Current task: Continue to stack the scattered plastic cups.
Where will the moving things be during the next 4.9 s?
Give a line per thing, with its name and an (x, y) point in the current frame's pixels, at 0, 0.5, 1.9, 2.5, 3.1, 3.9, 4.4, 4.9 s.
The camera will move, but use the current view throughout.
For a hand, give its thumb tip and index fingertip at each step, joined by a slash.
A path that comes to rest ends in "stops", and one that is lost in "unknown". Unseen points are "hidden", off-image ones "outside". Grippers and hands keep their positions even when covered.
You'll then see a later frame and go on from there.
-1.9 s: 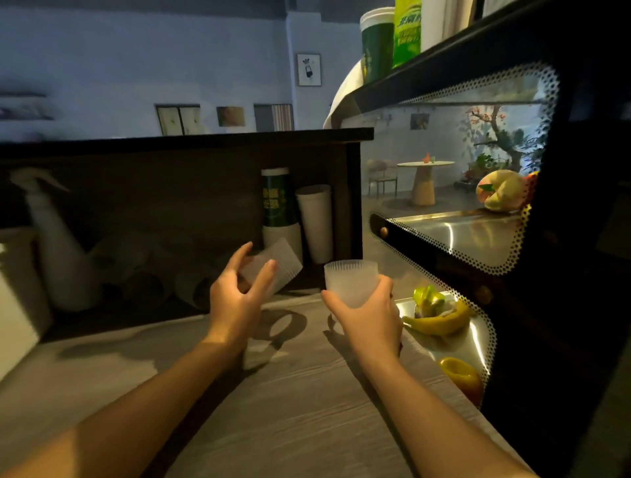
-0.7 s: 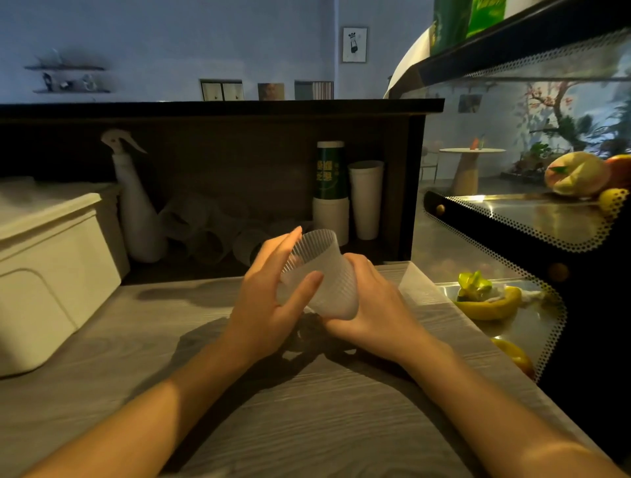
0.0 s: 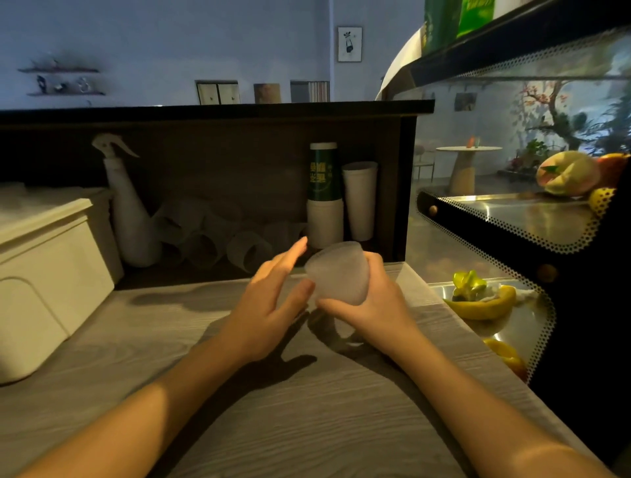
stack of ribbed translucent plastic cups: (338, 274) (360, 267) (309, 299) (315, 289) (377, 261) (369, 262) (334, 281) (324, 283)
ribbed translucent plastic cup: (248, 250) (251, 252) (282, 276) hidden hidden hidden hidden hidden
ribbed translucent plastic cup: (285, 237) (285, 237) (285, 237) (285, 237) (295, 233) (308, 246) (290, 259) (304, 280)
left hand: (314, 279)/(306, 235) (243, 242)/(221, 258) (299, 291)/(283, 240) (306, 296)/(301, 248) (307, 253)/(300, 237) (322, 250)/(289, 210) (277, 255)/(284, 239) (321, 293)/(315, 247)
right hand: (317, 301)/(348, 255) (336, 282)/(371, 259) (286, 331)/(302, 268) (287, 318)/(313, 263) (352, 269)/(389, 252) (344, 273)/(383, 249) (313, 308)/(340, 257) (299, 318)/(322, 257)

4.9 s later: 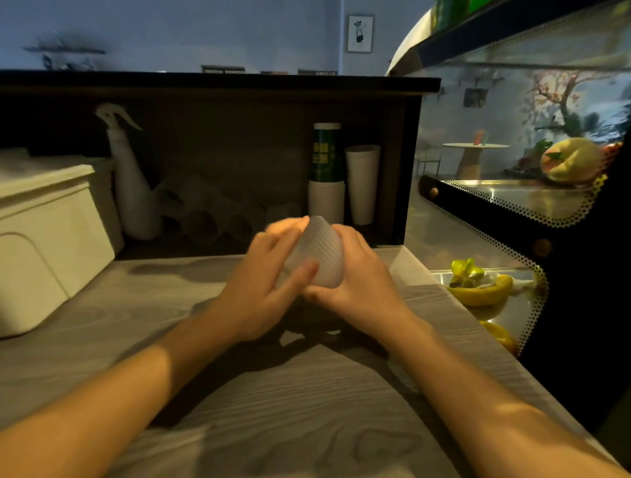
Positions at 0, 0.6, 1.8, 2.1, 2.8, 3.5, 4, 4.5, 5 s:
stack of ribbed translucent plastic cups: (320, 254) (357, 243) (334, 246) (320, 253) (330, 241) (330, 240) (323, 246) (300, 256) (282, 232)
ribbed translucent plastic cup: (283, 214) (283, 214) (295, 218) (301, 228) hidden hidden hidden hidden hidden
ribbed translucent plastic cup: (246, 223) (246, 223) (246, 223) (246, 223) (246, 223) (275, 218) (266, 220) (247, 215) hidden
left hand: (317, 258)/(313, 217) (286, 226)/(266, 189) (276, 194)/(284, 201) (287, 215)/(285, 200) (252, 213)/(232, 205) (273, 233)/(247, 223) (271, 227)/(249, 214) (283, 239)/(268, 209) (211, 191)/(189, 176)
right hand: (295, 286)/(320, 229) (331, 257)/(368, 231) (313, 269)/(348, 225) (297, 279)/(329, 227) (306, 264)/(342, 226) (310, 261)/(344, 229) (299, 272)/(335, 231) (277, 287)/(306, 233) (257, 258)/(296, 220)

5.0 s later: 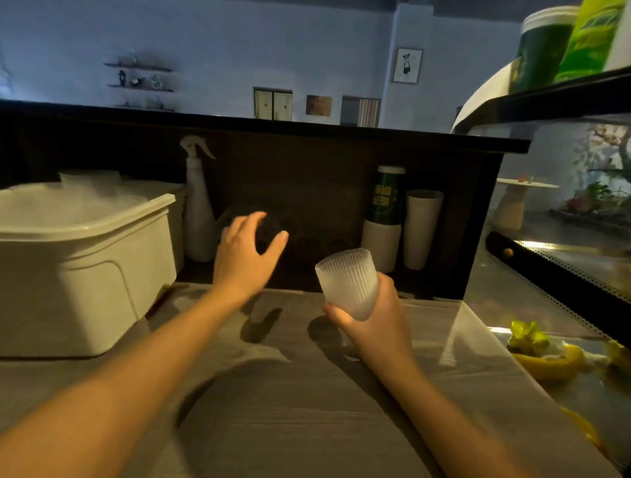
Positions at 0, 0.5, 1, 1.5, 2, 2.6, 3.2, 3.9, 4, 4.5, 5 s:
stack of ribbed translucent plastic cups: (349, 282) (352, 280) (346, 283) (327, 301) (360, 282) (359, 281) (344, 289) (315, 314) (322, 310) (353, 276) (356, 273)
ribbed translucent plastic cup: (235, 219) (226, 223) (272, 239) (305, 271) hidden hidden hidden hidden hidden hidden hidden
ribbed translucent plastic cup: (273, 259) (273, 259) (273, 259) (273, 259) (273, 259) (285, 266) (273, 259) (298, 303) (308, 297) hidden hidden
left hand: (281, 231)/(260, 212) (240, 243)/(227, 235) (281, 234)/(255, 214) (315, 280)/(300, 240) (278, 245)/(261, 238) (290, 262)/(278, 268) (262, 237)/(258, 217) (305, 304)/(300, 251) (306, 300)/(307, 248) (245, 246)/(217, 243) (239, 251)/(218, 254)
right hand: (323, 306)/(363, 270) (328, 300)/(368, 268) (323, 306)/(364, 269) (310, 331)/(344, 271) (336, 306)/(376, 273) (337, 301)/(378, 273) (328, 321)/(363, 273) (297, 350)/(323, 281) (303, 347)/(331, 278) (334, 307)/(375, 266) (337, 301)/(379, 267)

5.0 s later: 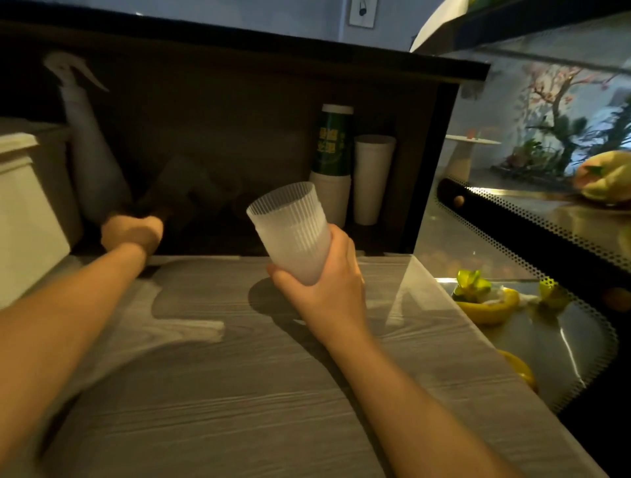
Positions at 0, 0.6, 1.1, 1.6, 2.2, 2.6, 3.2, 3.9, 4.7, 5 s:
stack of ribbed translucent plastic cups: (292, 232) (276, 239) (236, 265) (250, 257) (280, 236) (309, 228) (306, 225) (247, 263) (338, 228) (363, 225)
ribbed translucent plastic cup: (146, 219) (149, 210) (167, 206) (199, 217) hidden hidden hidden hidden hidden hidden
ribbed translucent plastic cup: (219, 189) (219, 189) (219, 189) (219, 189) (219, 189) (211, 191) (228, 185) (185, 233) hidden hidden
ribbed translucent plastic cup: (275, 211) (275, 211) (275, 211) (275, 211) (275, 211) (275, 211) (275, 211) (275, 211) (275, 211) (263, 194)
left hand: (155, 212)/(129, 218) (123, 200)/(115, 200) (161, 210)/(148, 186) (187, 233)/(167, 178) (199, 222)/(198, 195) (226, 199)/(210, 166) (235, 201)/(211, 202) (191, 248)/(178, 197) (239, 217)/(230, 206) (274, 189)/(269, 188)
right hand: (270, 267)/(320, 223) (256, 280)/(305, 224) (232, 313)/(262, 228) (235, 305)/(274, 231) (259, 279)/(308, 223) (282, 259)/(331, 221) (282, 257)/(331, 223) (252, 307)/(278, 228) (315, 261)/(367, 217) (329, 248)/(387, 222)

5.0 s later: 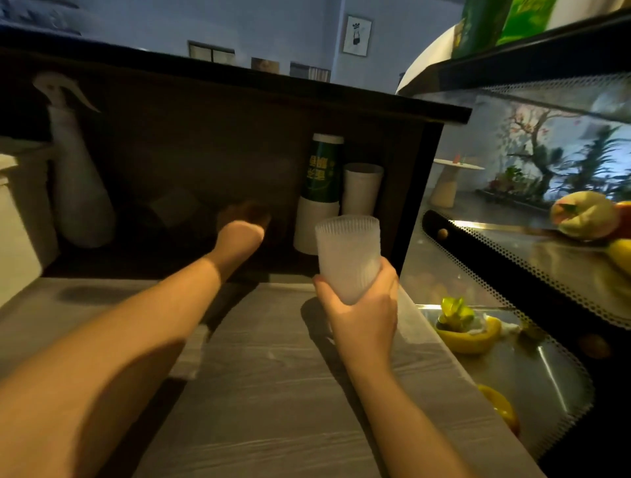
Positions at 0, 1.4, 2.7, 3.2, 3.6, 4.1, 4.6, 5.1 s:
stack of ribbed translucent plastic cups: (349, 256) (261, 282) (326, 255) (318, 255) (316, 256) (310, 259) (276, 282) (247, 304)
ribbed translucent plastic cup: (251, 219) (195, 233) hidden hidden hidden hidden hidden hidden
ribbed translucent plastic cup: (175, 207) (175, 207) (175, 207) (235, 217) (238, 234) (208, 265) (149, 267) (153, 295)
left hand: (263, 215)/(259, 212) (185, 245)/(182, 217) (245, 212)/(225, 205) (261, 221)/(230, 202) (254, 247)/(230, 241) (213, 254)/(214, 240) (170, 257)/(163, 210) (202, 291)/(197, 224)
right hand: (315, 278)/(373, 253) (250, 323)/(293, 245) (293, 283)/(352, 251) (290, 281)/(344, 248) (289, 283)/(341, 252) (287, 294)/(340, 256) (257, 324)/(299, 263) (226, 352)/(258, 265)

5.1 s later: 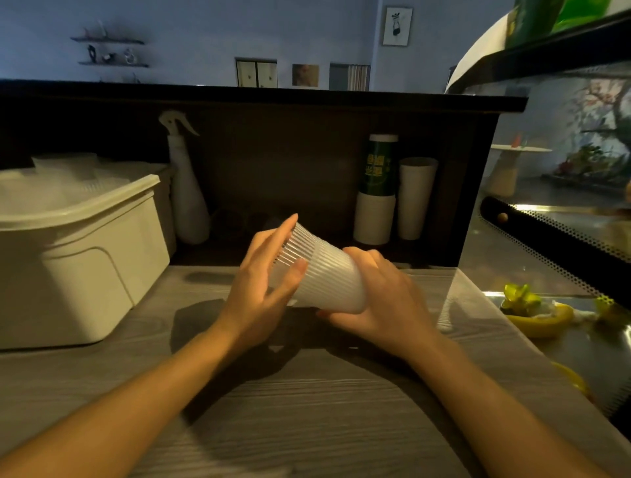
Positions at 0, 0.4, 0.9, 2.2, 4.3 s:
stack of ribbed translucent plastic cups: (331, 278) (357, 253) (382, 240) (316, 291) (365, 240)
ribbed translucent plastic cup: (230, 225) (230, 225) (258, 228) (259, 282) hidden
left hand: (310, 261)/(299, 214) (291, 240)/(286, 223) (285, 248)/(286, 215) (257, 259)/(253, 234) (284, 214)/(277, 215)
right hand: (318, 314)/(338, 248) (344, 287)/(378, 239) (366, 262)/(406, 234) (314, 328)/(323, 264) (352, 271)/(393, 233)

